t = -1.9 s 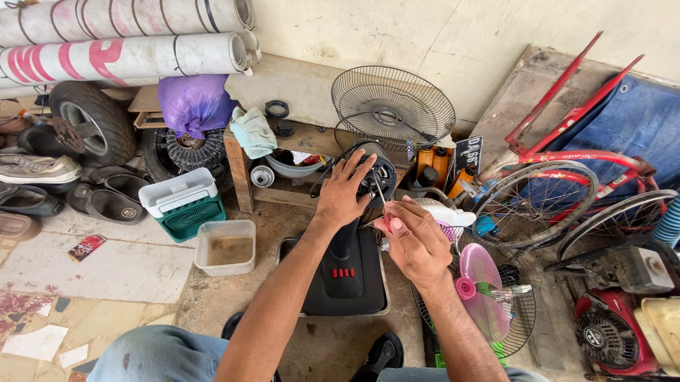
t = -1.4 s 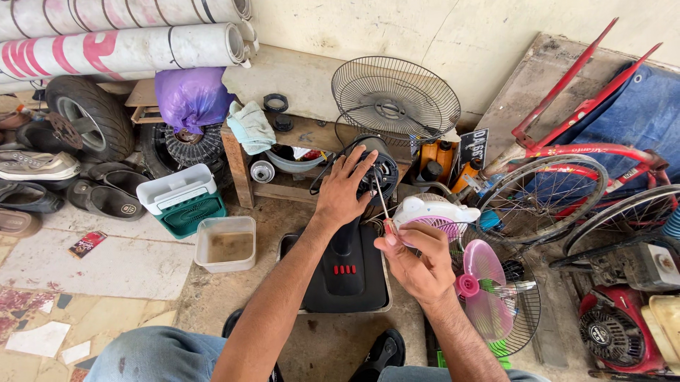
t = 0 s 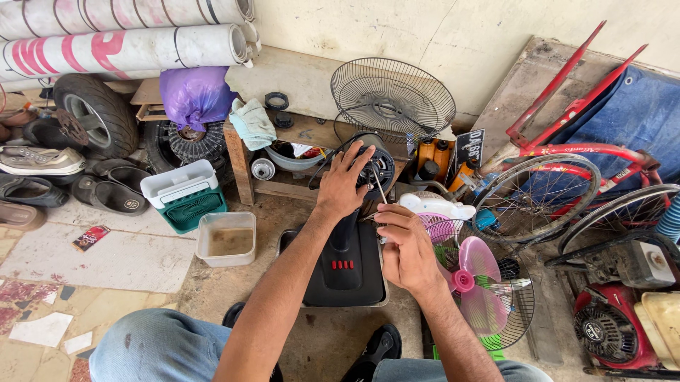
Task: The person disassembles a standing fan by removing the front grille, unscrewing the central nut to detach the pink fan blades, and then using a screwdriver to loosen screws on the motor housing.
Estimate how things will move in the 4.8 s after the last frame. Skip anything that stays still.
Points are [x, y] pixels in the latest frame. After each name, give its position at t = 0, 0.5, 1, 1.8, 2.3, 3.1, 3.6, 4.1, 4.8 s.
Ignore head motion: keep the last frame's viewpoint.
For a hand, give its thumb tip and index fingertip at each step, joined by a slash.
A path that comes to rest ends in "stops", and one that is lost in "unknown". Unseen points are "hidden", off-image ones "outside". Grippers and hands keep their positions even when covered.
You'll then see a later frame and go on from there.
red-handled screwdriver: [386, 202] [390, 206] [432, 202] [409, 199] [409, 197] [408, 198] [408, 200] [444, 189] [365, 236]
left hand: [364, 188]/[372, 147] [365, 190]/[372, 149] [365, 202]/[369, 170] [372, 208]/[371, 180] [378, 185]/[366, 186] [374, 184]/[350, 174] [371, 182]/[356, 173] [370, 192]/[357, 192] [366, 197]/[376, 203]
right hand: [394, 234]/[385, 229] [394, 240]/[395, 237] [418, 190]/[420, 185] [395, 188]/[401, 183] [394, 188]/[400, 185] [394, 190]/[399, 188] [392, 191]/[398, 189] [436, 191]/[428, 186] [352, 298]/[346, 294]

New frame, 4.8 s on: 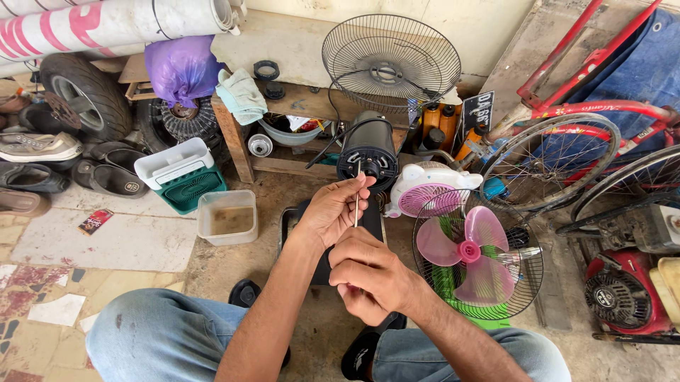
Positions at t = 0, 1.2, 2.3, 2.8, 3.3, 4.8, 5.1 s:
red-handled screwdriver: [356, 218] [376, 232] [374, 227] [368, 229] stops
left hand: [360, 174]/[371, 180] [373, 177]/[381, 186] [374, 176]/[376, 188] [362, 179]/[375, 185] [374, 180]/[369, 192] stops
right hand: [343, 283]/[336, 280] [381, 241]/[367, 249] [384, 234]/[364, 241] [376, 223]/[356, 224] [374, 217]/[370, 228] [372, 215]/[365, 219] [372, 214]/[364, 215]

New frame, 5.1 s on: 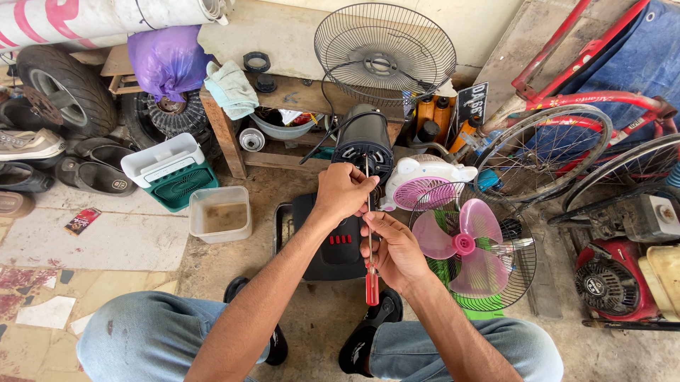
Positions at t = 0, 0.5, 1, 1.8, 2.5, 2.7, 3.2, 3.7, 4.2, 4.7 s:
red-handled screwdriver: [370, 233] [369, 233] [368, 230] [362, 232] [424, 135] [401, 125] [405, 129] [403, 130] [398, 132] [397, 133]
left hand: [377, 178]/[365, 187] [374, 179]/[364, 189] [372, 174]/[365, 185] [361, 173]/[371, 185] [363, 161]/[352, 160] [366, 160]/[356, 160] [367, 157]/[350, 159] [364, 159]/[344, 152] [362, 163]/[359, 156] [361, 160]/[353, 160]
right hand: [373, 215]/[364, 216] [373, 215]/[361, 216] [377, 241]/[350, 235] [369, 229]/[355, 229] [397, 163]/[403, 159] [389, 154]/[393, 147] [389, 156]/[392, 153] [387, 159]/[390, 156] stops

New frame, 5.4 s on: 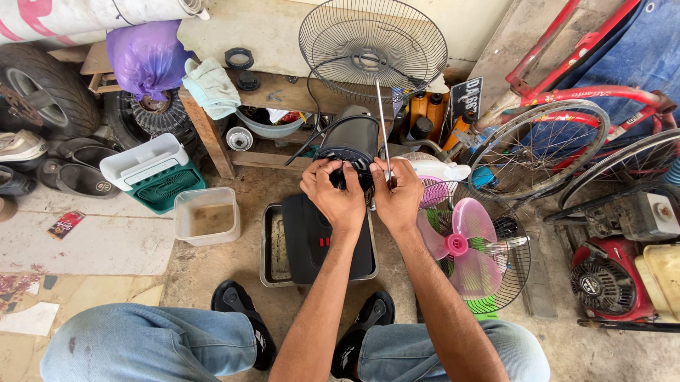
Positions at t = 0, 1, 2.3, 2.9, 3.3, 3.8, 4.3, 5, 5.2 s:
red-handled screwdriver: [384, 136] [383, 139] [382, 140] [383, 139] [383, 140] [380, 140] [379, 139] [344, 150] [363, 149]
right hand: [372, 165]/[376, 163] [373, 168]/[377, 167] [374, 169]/[378, 167] [374, 169]/[379, 169] [375, 170]/[379, 167] [374, 169]/[378, 168] [375, 168]/[379, 168] [366, 172]/[366, 156] [381, 188]/[375, 181]

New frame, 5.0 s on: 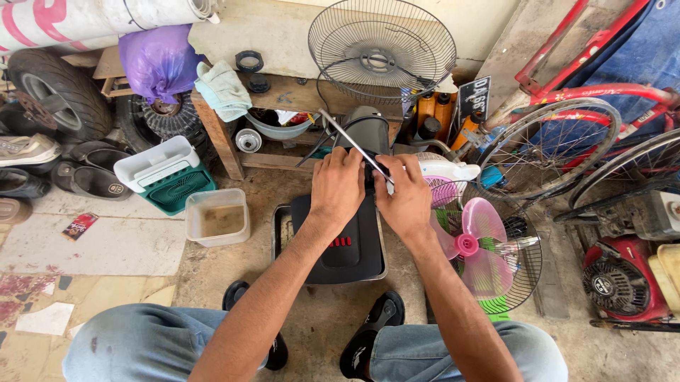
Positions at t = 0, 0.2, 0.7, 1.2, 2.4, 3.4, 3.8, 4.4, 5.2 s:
red-handled screwdriver: [359, 151] [377, 150] [374, 243] [375, 242] [354, 241] [413, 204] [408, 149] [405, 144] [402, 132]
left hand: [359, 166]/[356, 159] [361, 165]/[361, 161] [356, 166]/[363, 158] [359, 166]/[362, 160] [359, 167]/[361, 159] [363, 170]/[357, 162] [369, 178]/[355, 167] [368, 170]/[354, 164] [329, 171]/[319, 170]
right hand: [381, 173]/[382, 158] [396, 189]/[389, 182] [376, 250]/[366, 238] [379, 246]/[368, 234] [361, 223]/[348, 228] [403, 187]/[408, 207] [385, 167]/[390, 156] [384, 165]/[388, 155] [378, 159]/[389, 147]

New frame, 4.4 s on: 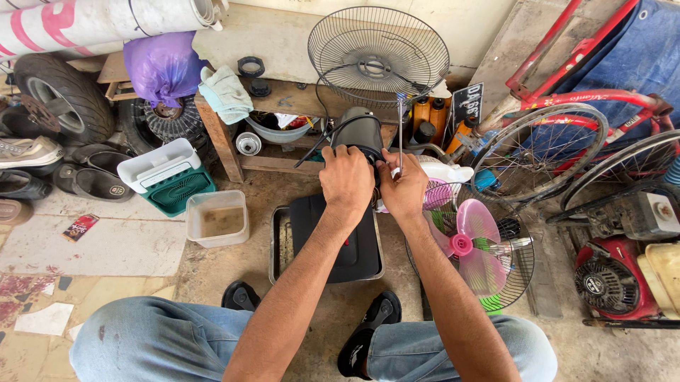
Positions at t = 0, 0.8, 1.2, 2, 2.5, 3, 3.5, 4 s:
red-handled screwdriver: [401, 143] [397, 130] [301, 69] [281, 68] [304, 81] [349, 169] [337, 226] [345, 238]
left hand: [365, 168]/[352, 163] [328, 168]/[318, 168] [280, 126]/[270, 118] [267, 103]/[258, 102] [277, 97]/[269, 92] [333, 133]/[343, 143] [332, 182]/[337, 189] [345, 192]/[347, 203]
right hand: [380, 163]/[384, 153] [375, 156]/[385, 145] [307, 84]/[320, 94] [281, 73]/[290, 81] [310, 82]/[306, 95] [348, 164]/[334, 169] [342, 249]/[330, 258] [347, 261]/[334, 270]

